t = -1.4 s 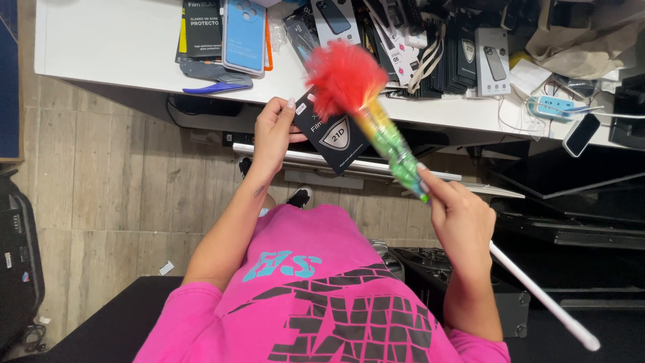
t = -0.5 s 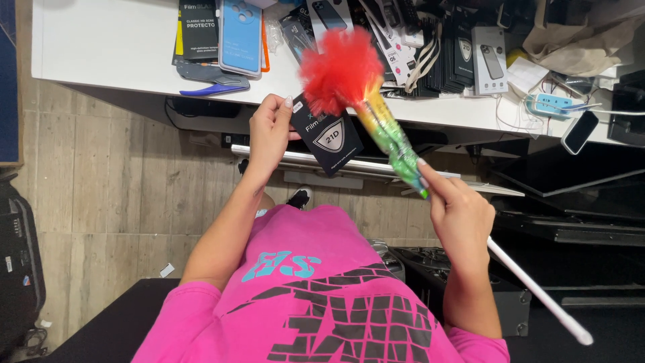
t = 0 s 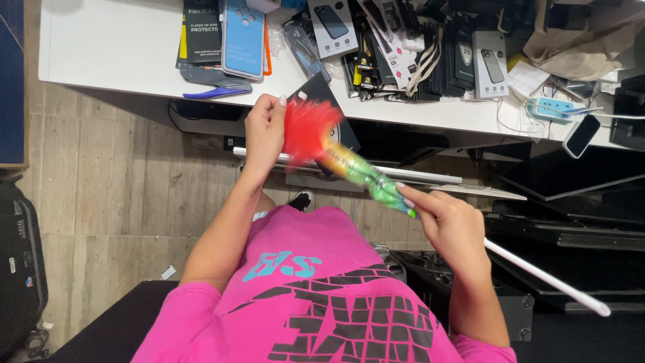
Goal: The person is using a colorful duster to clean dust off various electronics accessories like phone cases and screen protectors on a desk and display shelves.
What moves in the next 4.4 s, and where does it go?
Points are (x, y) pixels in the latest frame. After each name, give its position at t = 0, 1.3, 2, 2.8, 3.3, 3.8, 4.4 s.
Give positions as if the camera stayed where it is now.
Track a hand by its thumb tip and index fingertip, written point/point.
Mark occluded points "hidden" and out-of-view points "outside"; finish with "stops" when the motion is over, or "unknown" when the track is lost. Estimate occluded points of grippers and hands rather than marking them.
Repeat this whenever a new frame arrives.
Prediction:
rainbow feather duster with white handle: (371, 179) (385, 199) (385, 192) (369, 171) (393, 175) (365, 202) (339, 199)
black screen protector package: (328, 123) (293, 111) (291, 123) (323, 127) (288, 104) (269, 134) (276, 129)
left hand: (279, 101)/(286, 113) (241, 87)/(251, 97) (252, 90)/(253, 106) (273, 96)/(279, 111) (240, 82)/(252, 92) (253, 92)/(259, 92) (263, 97)/(301, 109)
right hand: (419, 203)/(402, 192) (429, 226)/(413, 212) (427, 221)/(414, 204) (409, 188)/(394, 175) (435, 206)/(421, 192) (405, 219)/(390, 205) (379, 211)/(363, 202)

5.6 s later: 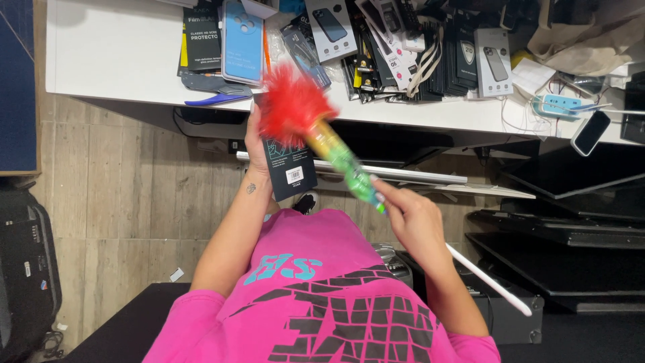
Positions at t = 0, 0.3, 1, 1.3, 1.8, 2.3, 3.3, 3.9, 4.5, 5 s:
rainbow feather duster with white handle: (349, 169) (338, 185) (342, 200) (369, 187) (364, 206) (386, 190) (378, 163) (383, 159) (370, 187) (369, 186)
black screen protector package: (285, 147) (295, 138) (280, 113) (265, 115) (261, 114) (271, 137) (282, 165) (286, 168) (294, 140) (293, 149)
left hand: (251, 103)/(277, 91) (252, 98)/(281, 86) (232, 87)/(257, 64) (219, 85)/(243, 57) (215, 82)/(239, 56) (228, 83)/(266, 68) (262, 88)/(298, 86) (267, 97)/(317, 93) (266, 96)/(314, 99) (261, 97)/(315, 100)
right hand: (386, 200)/(373, 184) (376, 205)/(362, 190) (383, 219)/(367, 205) (406, 218)/(392, 200) (402, 231)/(387, 217) (434, 216)/(417, 197) (432, 184)/(405, 169) (436, 181)/(416, 160) (425, 188)/(398, 183) (427, 190)/(400, 184)

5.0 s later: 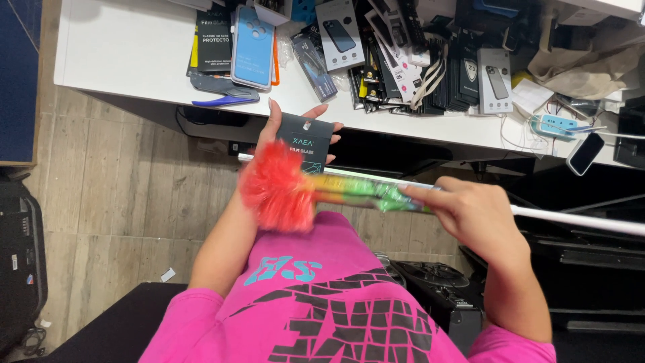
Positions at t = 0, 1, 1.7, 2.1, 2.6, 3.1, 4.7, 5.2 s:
rainbow feather duster with white handle: (375, 194) (369, 233) (382, 193) (390, 188) (387, 108) (299, 104) (294, 148) (294, 149)
black screen protector package: (301, 153) (288, 147) (280, 139) (278, 158) (281, 149) (223, 79) hidden hidden
left hand: (274, 101)/(325, 106) (252, 78)/(302, 82) (256, 85)/(302, 93) (245, 105)/(295, 122) (265, 134)/(276, 128) (199, 50)/(219, 48) outside outside
right hand: (432, 200)/(406, 192) (420, 231)/(395, 224) (435, 206)/(410, 195) (436, 202)/(419, 192) (432, 141)/(420, 119) (351, 110)/(327, 104) (320, 167)/(314, 158) (315, 164)/(312, 157)

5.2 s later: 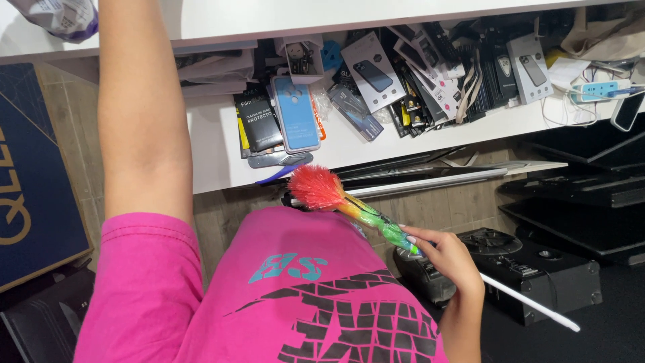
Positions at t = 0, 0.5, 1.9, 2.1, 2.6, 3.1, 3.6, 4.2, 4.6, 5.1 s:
rainbow feather duster with white handle: (383, 225) (386, 219) (390, 202) (385, 201) (374, 201) (357, 184) (379, 183) (388, 180) (379, 188) (375, 190)
light blue phone case in clear box: (296, 113) (296, 113) (286, 117) (287, 114) (265, 137) (292, 139) (287, 150) (282, 153) stops
right hand: (411, 237)/(401, 227) (412, 234)/(404, 223) (416, 226)/(411, 214) (414, 223)/(408, 211) (401, 221)/(395, 208) (398, 200)/(383, 188) (413, 203)/(404, 187) (417, 202)/(409, 189) (410, 204)/(402, 190) (407, 208)/(399, 192)

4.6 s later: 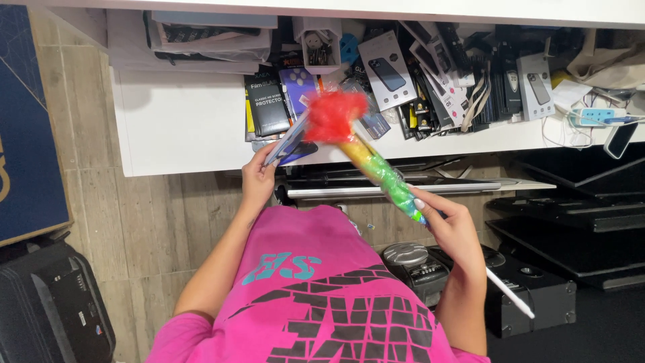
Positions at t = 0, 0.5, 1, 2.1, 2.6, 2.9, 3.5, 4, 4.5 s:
rainbow feather duster with white handle: (388, 179) (384, 181) (370, 206) (423, 164) (416, 163) (380, 185) (387, 200) (407, 172) (411, 196)
light blue phone case in clear box: (291, 133) (289, 137) (312, 119) (311, 132) (307, 138) (324, 115) (322, 108) (323, 113) (319, 105)
left hand: (275, 161)/(279, 142) (281, 161)/(282, 141) (295, 165)/(292, 142) (290, 166)/(292, 145) (293, 166)/(294, 145) (297, 165)/(297, 143) (296, 154)/(299, 130) (294, 150)/(299, 132) (289, 144)/(293, 125)
right hand: (418, 198)/(411, 184) (414, 201)/(409, 185) (414, 214)/(399, 202) (474, 198)/(460, 177) (471, 192)/(457, 173) (439, 204)/(419, 191) (444, 215)/(424, 196) (454, 204)/(436, 185) (466, 224)/(446, 204)

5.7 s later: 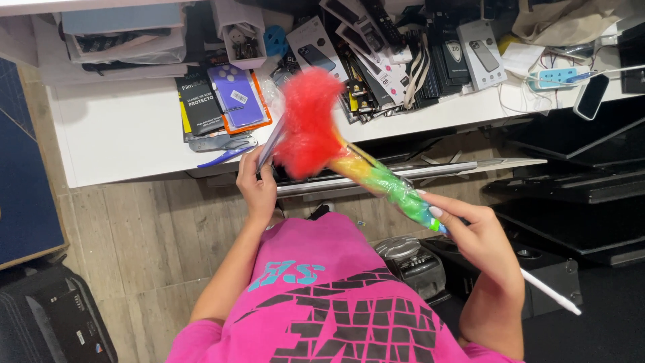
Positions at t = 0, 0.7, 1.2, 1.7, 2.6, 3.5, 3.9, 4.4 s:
rainbow feather duster with white handle: (397, 192) (421, 198) (417, 203) (408, 199) (396, 208) (384, 194) (386, 225) (387, 208)
light blue phone case in clear box: (272, 143) (306, 152) (316, 145) (326, 139) (301, 147) (309, 174) (309, 170) (310, 178)
left hand: (265, 156)/(267, 149) (289, 172)/(293, 167) (297, 175)/(296, 168) (317, 184)/(308, 161) (299, 169)/(304, 154) (284, 173)/(323, 160) (284, 174)/(323, 163) (289, 180)/(323, 168)
right hand: (437, 204)/(424, 187) (458, 205)/(447, 192) (455, 214)/(443, 199) (458, 212)/(436, 200) (449, 220)/(426, 210) (440, 208)/(416, 199) (442, 220)/(415, 215) (455, 217)/(425, 202)

